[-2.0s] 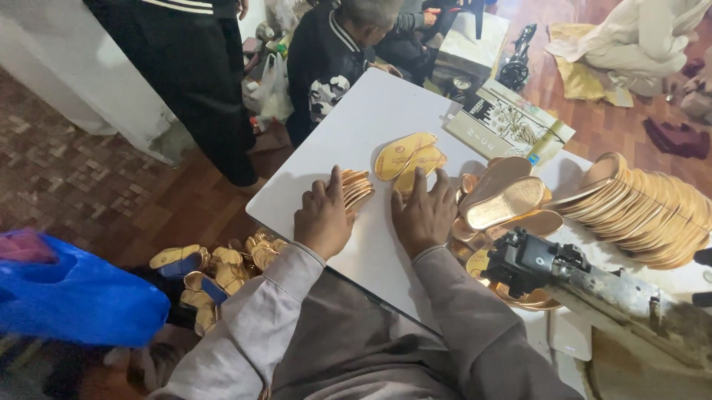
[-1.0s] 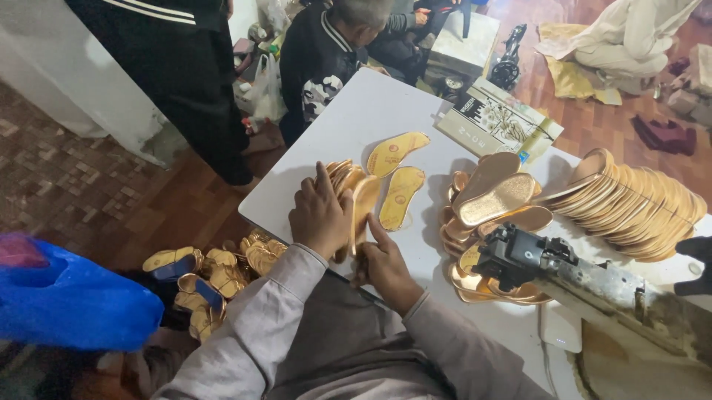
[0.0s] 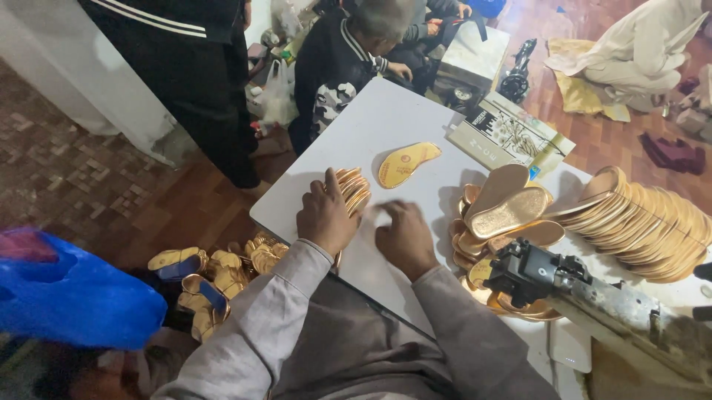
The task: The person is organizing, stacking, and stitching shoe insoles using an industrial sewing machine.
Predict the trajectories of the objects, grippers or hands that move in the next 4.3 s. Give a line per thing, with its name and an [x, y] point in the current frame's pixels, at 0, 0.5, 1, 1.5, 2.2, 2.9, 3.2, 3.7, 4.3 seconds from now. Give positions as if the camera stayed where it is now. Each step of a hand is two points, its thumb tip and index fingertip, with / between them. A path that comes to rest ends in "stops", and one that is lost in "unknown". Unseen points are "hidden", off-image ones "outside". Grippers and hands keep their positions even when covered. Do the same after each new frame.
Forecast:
stack of gold insoles: [348, 200] [344, 195] [364, 211] [370, 214] [370, 212] [378, 220] [384, 227] [382, 224] [381, 220]
yellow printed insole: [406, 161] [400, 164] [380, 228] hidden hidden hidden hidden hidden hidden
tan insole: [500, 187] [500, 187] [500, 187] [502, 190] [465, 196] [375, 251] [373, 264] hidden hidden
left hand: [360, 214]/[329, 171] [353, 212]/[328, 171] [374, 203]/[340, 170] [381, 216]/[346, 170] [381, 217]/[342, 167] [390, 232]/[378, 173] [413, 259]/[380, 178] [396, 243]/[381, 178] [398, 235]/[370, 171]
right hand: [388, 230]/[376, 200] [409, 173]/[401, 158] [378, 216]/[388, 205] [464, 222]/[480, 200] [436, 231]/[452, 203] [410, 223]/[397, 236] [420, 227]/[417, 227] [408, 236]/[420, 219] [400, 249]/[417, 219]

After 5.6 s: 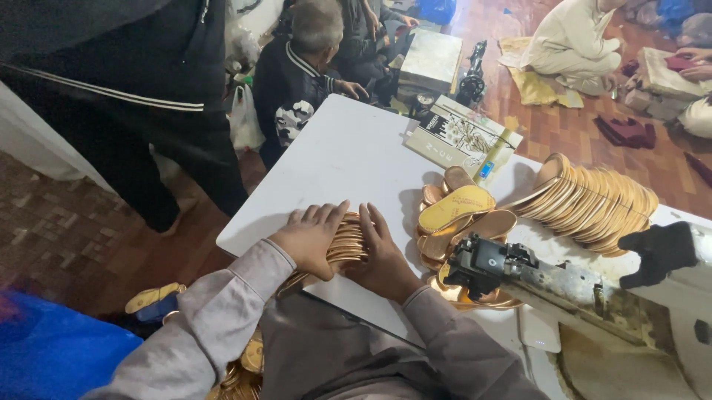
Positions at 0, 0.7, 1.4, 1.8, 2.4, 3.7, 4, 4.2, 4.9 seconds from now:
stack of gold insoles: [343, 242] [332, 239] [324, 243] [341, 249] [355, 230] [316, 248] [312, 248] [314, 249] [368, 273]
left hand: [334, 271]/[347, 202] [319, 274]/[326, 203] [335, 277]/[332, 213] [305, 231]/[307, 208] [342, 292]/[332, 179] [319, 235]/[325, 228] [311, 237]/[318, 230] [318, 240]/[322, 233] [363, 284]/[372, 251]
right hand: [340, 273]/[362, 199] [347, 272]/[348, 210] [336, 277]/[343, 217] [349, 277]/[345, 217] [334, 274]/[379, 181] unknown

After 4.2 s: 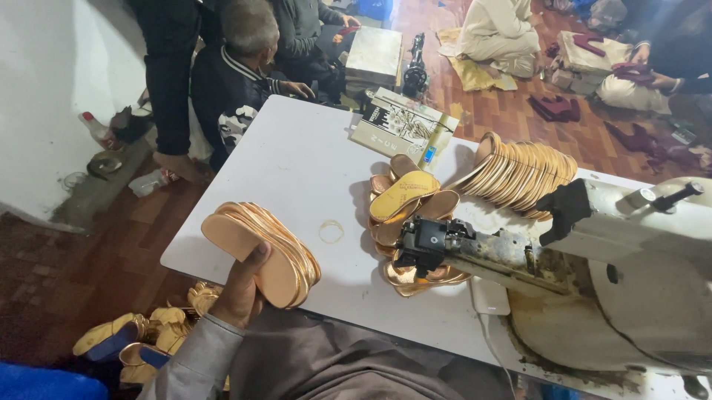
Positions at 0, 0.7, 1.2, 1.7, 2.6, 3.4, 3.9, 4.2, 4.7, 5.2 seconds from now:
stack of gold insoles: [265, 252] [319, 266] [321, 287] [321, 276] [345, 294] [221, 212] [223, 217] [207, 219] [217, 221] [217, 221]
second stack of gold insoles: hidden hidden hidden hidden hidden hidden hidden hidden [384, 222] [355, 230]
thin black elastic band: hidden [492, 240] [368, 237] [385, 222] [356, 230] hidden hidden hidden [237, 209] [237, 209]
left hand: [267, 242]/[273, 235] [314, 278]/[322, 245] [304, 281]/[324, 237] [314, 290]/[347, 243] [346, 347]/[330, 218] [248, 223]/[176, 178] [246, 201]/[225, 168] [279, 207]/[267, 188] [364, 231]/[347, 197] [364, 238]/[345, 200]

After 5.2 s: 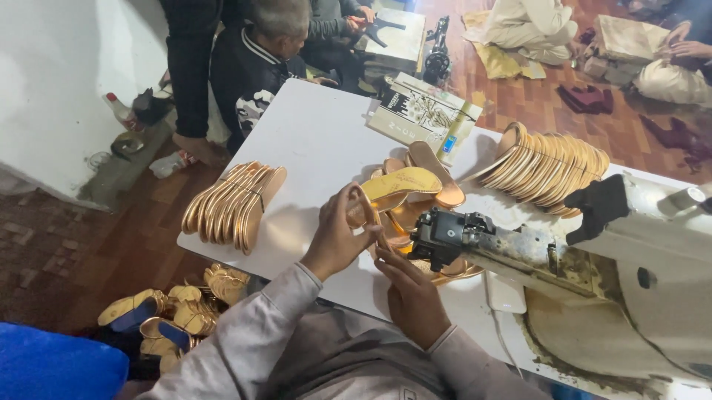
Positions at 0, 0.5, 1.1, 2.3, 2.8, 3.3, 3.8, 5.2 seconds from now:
second stack of gold insoles: [369, 220] [318, 242] [290, 245] [282, 232] [303, 225] [309, 237] [303, 229] [296, 233]
yellow and gold insole: [400, 184] [400, 184] [400, 184] [400, 184] [351, 195] [318, 227] hidden hidden
left hand: [379, 228]/[360, 189] [301, 203]/[317, 205] [296, 223]/[302, 221] [300, 253]/[290, 222] [317, 216]/[310, 204] [327, 223]/[328, 196] [321, 220]/[289, 190] [308, 230]/[310, 214]
right hand: [392, 282]/[374, 263] [374, 289]/[350, 271] [342, 262]/[319, 233] [317, 253]/[297, 229] [348, 211]/[338, 191] [314, 245]/[318, 230] [378, 221]/[385, 201] [377, 248]/[371, 230]

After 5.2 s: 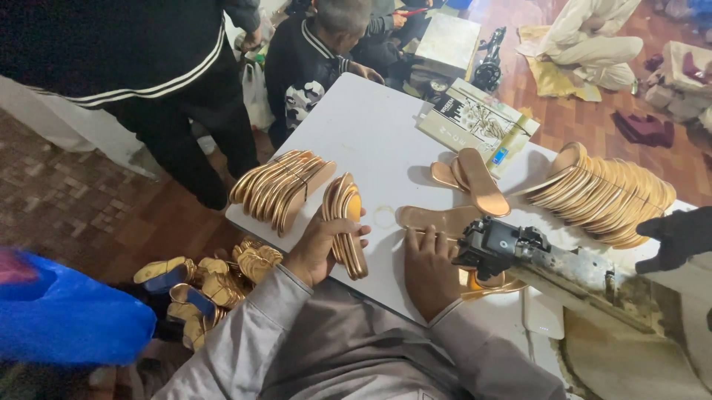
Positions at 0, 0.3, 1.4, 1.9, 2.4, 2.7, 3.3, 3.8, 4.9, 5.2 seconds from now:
second stack of gold insoles: [345, 224] [344, 228] [338, 221] [349, 218] [372, 220] [364, 211] [356, 209] [360, 212] stops
gold insole: [437, 219] [432, 204] [367, 138] [398, 200] [383, 213] hidden hidden hidden hidden hidden
gold insole: hidden hidden hidden hidden hidden [498, 287] [498, 287] [493, 288] [376, 228] hidden
left hand: [358, 224]/[360, 208] [358, 216]/[359, 213] [355, 211]/[334, 200] [363, 203]/[352, 198] [384, 231]/[355, 186] [359, 223]/[345, 178] [354, 212]/[338, 176] [364, 223]/[343, 177] [361, 210]/[340, 175] [371, 218]/[343, 178]
right hand: [417, 251]/[413, 233] [395, 266]/[388, 263] [355, 202]/[357, 175] [395, 240]/[393, 237] [389, 262]/[393, 237] [419, 258]/[415, 242] [385, 270]/[396, 238] [404, 313]/[439, 275] [365, 273]/[376, 241] [391, 269]/[403, 242]

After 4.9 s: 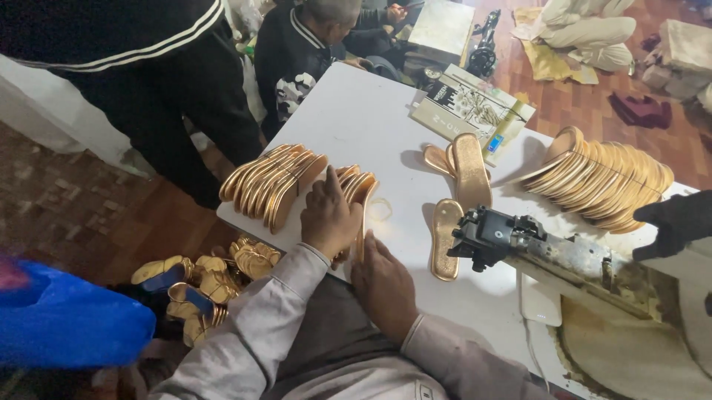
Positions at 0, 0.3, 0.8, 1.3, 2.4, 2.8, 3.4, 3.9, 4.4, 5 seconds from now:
stack of gold insoles: [271, 184] [271, 184] [271, 184] [271, 184] [271, 184] [271, 184] [271, 184] [271, 184] [271, 184] [341, 209]
second stack of gold insoles: [352, 203] [355, 203] [363, 204] [362, 205] [368, 199] [363, 201] [370, 212] [373, 239] [366, 244] [365, 277]
gold insole: [446, 238] [446, 238] [388, 207] hidden hidden hidden hidden hidden hidden hidden
gold insole: [471, 173] [471, 173] [471, 173] [436, 200] [382, 207] hidden hidden hidden hidden hidden
tan insole: [437, 159] [437, 159] [437, 159] [437, 159] [437, 159] [450, 160] [402, 228] hidden hidden hidden
left hand: [352, 202]/[329, 167] [362, 210]/[332, 169] [382, 214]/[338, 170] [367, 217]/[347, 167] [393, 209]/[338, 164] [372, 216]/[340, 164] [385, 227]/[360, 171] [386, 266]/[373, 188] [338, 265]/[352, 202] [348, 234]/[350, 185]
right hand: [358, 265]/[368, 232] [384, 260]/[396, 232] [379, 231]/[373, 225] [468, 230]/[475, 223] [383, 230]/[381, 223] [458, 170]/[491, 156] [427, 245]/[426, 238] [383, 252]/[385, 214] [356, 279]/[346, 224] [362, 316]/[374, 236]

